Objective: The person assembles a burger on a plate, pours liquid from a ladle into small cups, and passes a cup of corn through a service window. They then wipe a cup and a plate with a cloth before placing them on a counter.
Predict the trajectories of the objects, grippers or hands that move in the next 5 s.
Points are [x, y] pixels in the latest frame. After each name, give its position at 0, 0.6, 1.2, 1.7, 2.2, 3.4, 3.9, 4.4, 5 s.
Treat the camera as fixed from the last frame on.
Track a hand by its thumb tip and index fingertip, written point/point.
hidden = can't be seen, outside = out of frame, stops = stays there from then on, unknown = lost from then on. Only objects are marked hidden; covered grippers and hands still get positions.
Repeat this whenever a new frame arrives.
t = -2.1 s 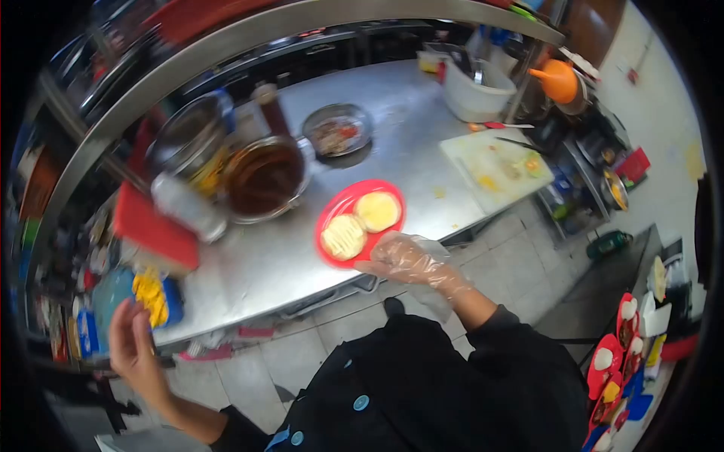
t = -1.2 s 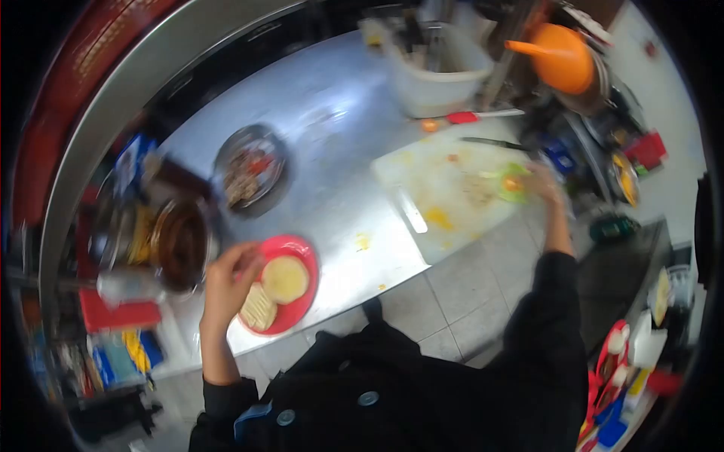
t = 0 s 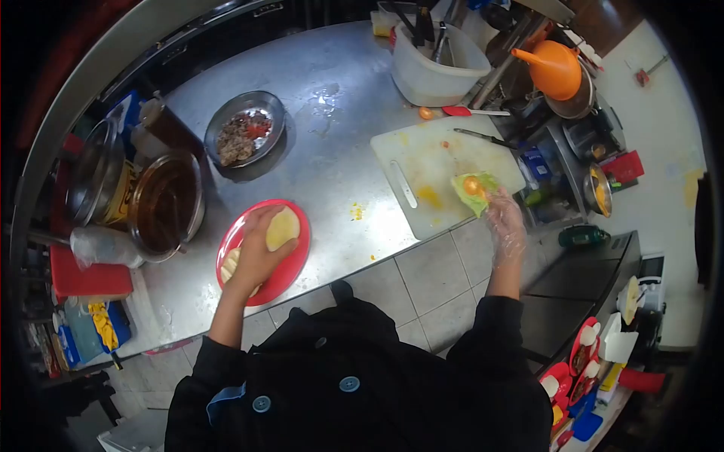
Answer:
red oval burger plate: [265, 252] [265, 252] [265, 252] [265, 252] [265, 252] [265, 252] [269, 247] [255, 257] [295, 264]
plain buttered bun half: [282, 228] [241, 242] [241, 242] [241, 242] [241, 242] [241, 242] [241, 242] [241, 242] [320, 252]
lettuce leaf with tomato slices: [474, 190] [235, 270] [241, 271] [240, 272] [235, 273] [238, 269] [251, 264] [249, 266] [286, 275]
left hand: [294, 242]/[283, 205] [214, 276]/[215, 267] [211, 281]/[205, 273] [215, 274]/[213, 259] [223, 283]/[216, 264] [230, 285]/[218, 265] [234, 271]/[229, 267] [214, 277]/[213, 272] [231, 274]/[240, 263]
right hand: [488, 193]/[489, 179] [223, 261]/[217, 247] [234, 257]/[229, 240] [244, 259]/[245, 254] [240, 273]/[230, 259] [249, 267]/[237, 238] [294, 237]/[305, 249] [308, 234]/[318, 241] [366, 258]/[370, 257]

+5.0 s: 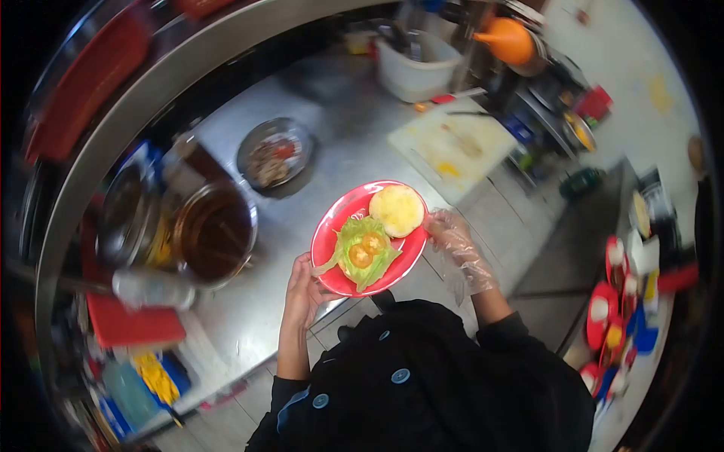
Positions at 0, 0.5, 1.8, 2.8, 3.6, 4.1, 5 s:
red oval burger plate: [370, 238] [542, 223] [607, 194] [622, 229] [626, 224] [624, 227] [626, 231]
plain buttered bun half: [397, 210] [593, 202] [626, 194] [628, 233] [628, 231] [624, 236] [622, 239]
lettuce leaf with tomato slices: [364, 251] [536, 231] [604, 195] [622, 225] stops
left hand: [316, 260]/[320, 252] [519, 216]/[513, 200] [553, 151]/[549, 145] [624, 216]/[623, 219] [632, 206]/[634, 212] [631, 203]/[633, 209] [625, 200]/[623, 202]
right hand: [423, 220]/[424, 221] [577, 224]/[567, 225] [622, 213]/[621, 213] [622, 230]/[617, 230] [624, 225]/[620, 225] [622, 227]/[618, 230] [615, 224]/[611, 225]

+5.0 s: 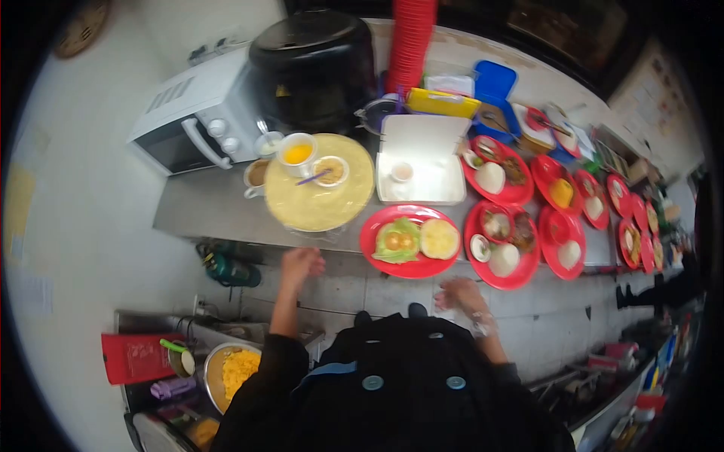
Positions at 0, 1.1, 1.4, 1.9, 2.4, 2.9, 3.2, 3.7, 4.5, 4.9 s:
white gravy mug: [258, 176] [236, 215] [461, 105] [504, 103] [510, 101] [498, 81] [505, 84] [505, 87] [499, 92] [504, 94]
metal ladle: [498, 127] [506, 114] [501, 112] [539, 87] [498, 74] [480, 49] [492, 53] [501, 61] [498, 65] [503, 67]
blue hinged container lid: [494, 81] [494, 81] [494, 81] [494, 81] [496, 79] [496, 92] [496, 110] stops
left hand: [313, 246]/[315, 246] [208, 256]/[215, 259] [446, 129]/[440, 138] [500, 105]/[500, 112] [502, 106]/[503, 113] [489, 89]/[491, 98] [495, 89]/[495, 98] [499, 91]/[500, 98] [495, 97]/[485, 95] [583, 176]/[573, 172]
right hand: [445, 283]/[441, 285] [520, 101]/[520, 104] [516, 128]/[515, 128] [566, 97]/[563, 95] [518, 60]/[515, 52] [520, 96]/[518, 94] [511, 125]/[507, 121] [514, 135]/[504, 123] [517, 130]/[509, 120] [572, 136]/[577, 118]

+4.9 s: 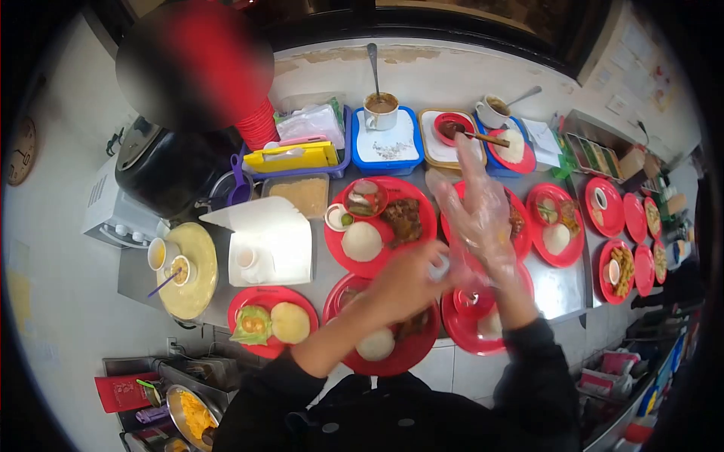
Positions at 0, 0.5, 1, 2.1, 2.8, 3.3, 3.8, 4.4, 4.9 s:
left hand: [457, 265]/[446, 251] outside [600, 391]/[604, 386] [687, 190]/[687, 189] [675, 197]/[677, 194] [692, 166]/[688, 162] unknown
right hand: [443, 184]/[460, 141] [577, 409]/[579, 395] [603, 402]/[607, 398] [700, 241]/[700, 238] unknown

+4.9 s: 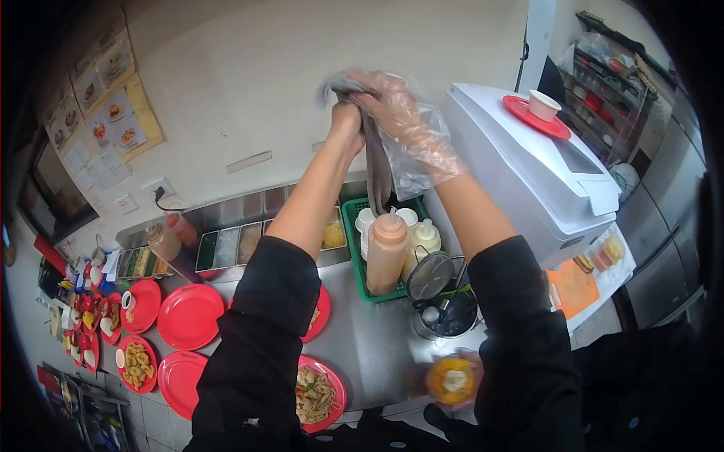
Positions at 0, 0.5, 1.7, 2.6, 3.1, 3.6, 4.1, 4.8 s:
small white ramekin: [362, 115] [366, 118] [225, 271] outside [75, 387] [58, 342] [64, 247] [80, 219]
gray cloth: [368, 124] [385, 143] [458, 87] [458, 87] hidden hidden hidden hidden
glass cup of yellow dessert with cream: [452, 380] [452, 380] [452, 380] [372, 333] [166, 355] [96, 334] [87, 302] [78, 212]
black-framed sliding window pane: [61, 199] [61, 199] [61, 199] [61, 199] [61, 199] [61, 199] [60, 200] [74, 182]
left hand: [355, 82]/[369, 83] [346, 96]/[376, 112] [188, 255]/[234, 252] unknown
right hand: [363, 91]/[359, 68] [402, 119]/[393, 87] [461, 76]/[468, 62] [384, 339]/[362, 320] [158, 357]/[155, 341] [93, 325]/[92, 323] [85, 294]/[84, 290] [80, 207]/[77, 206]

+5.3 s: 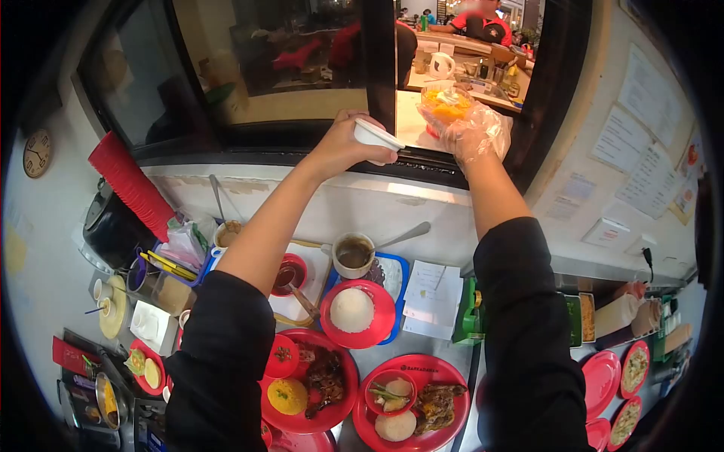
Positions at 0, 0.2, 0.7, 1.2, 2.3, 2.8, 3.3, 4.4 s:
metal ladle: [217, 199] [217, 199] [217, 199] [217, 199] [208, 233] [246, 231] [221, 215] [225, 235]
small white ramekin: [377, 139] [386, 138] [526, 187] [261, 446] [182, 317] [183, 266] [203, 243] [189, 244]
black-framed sliding window pane: [288, 66] [290, 67] [364, 64] [376, 62] stops
left hand: [392, 155]/[382, 131] [406, 153]/[395, 133] [535, 231]/[523, 172] outside/[251, 420] [191, 327]/[173, 302] [194, 273]/[171, 255] [214, 251]/[186, 230] [201, 247]/[171, 237]
right hand: [472, 90]/[447, 86] [486, 98]/[466, 104] [573, 362]/[559, 335] [321, 421]/[322, 404] [206, 223]/[214, 226] [259, 220]/[258, 220] [249, 198]/[251, 198] [229, 226]/[232, 231]

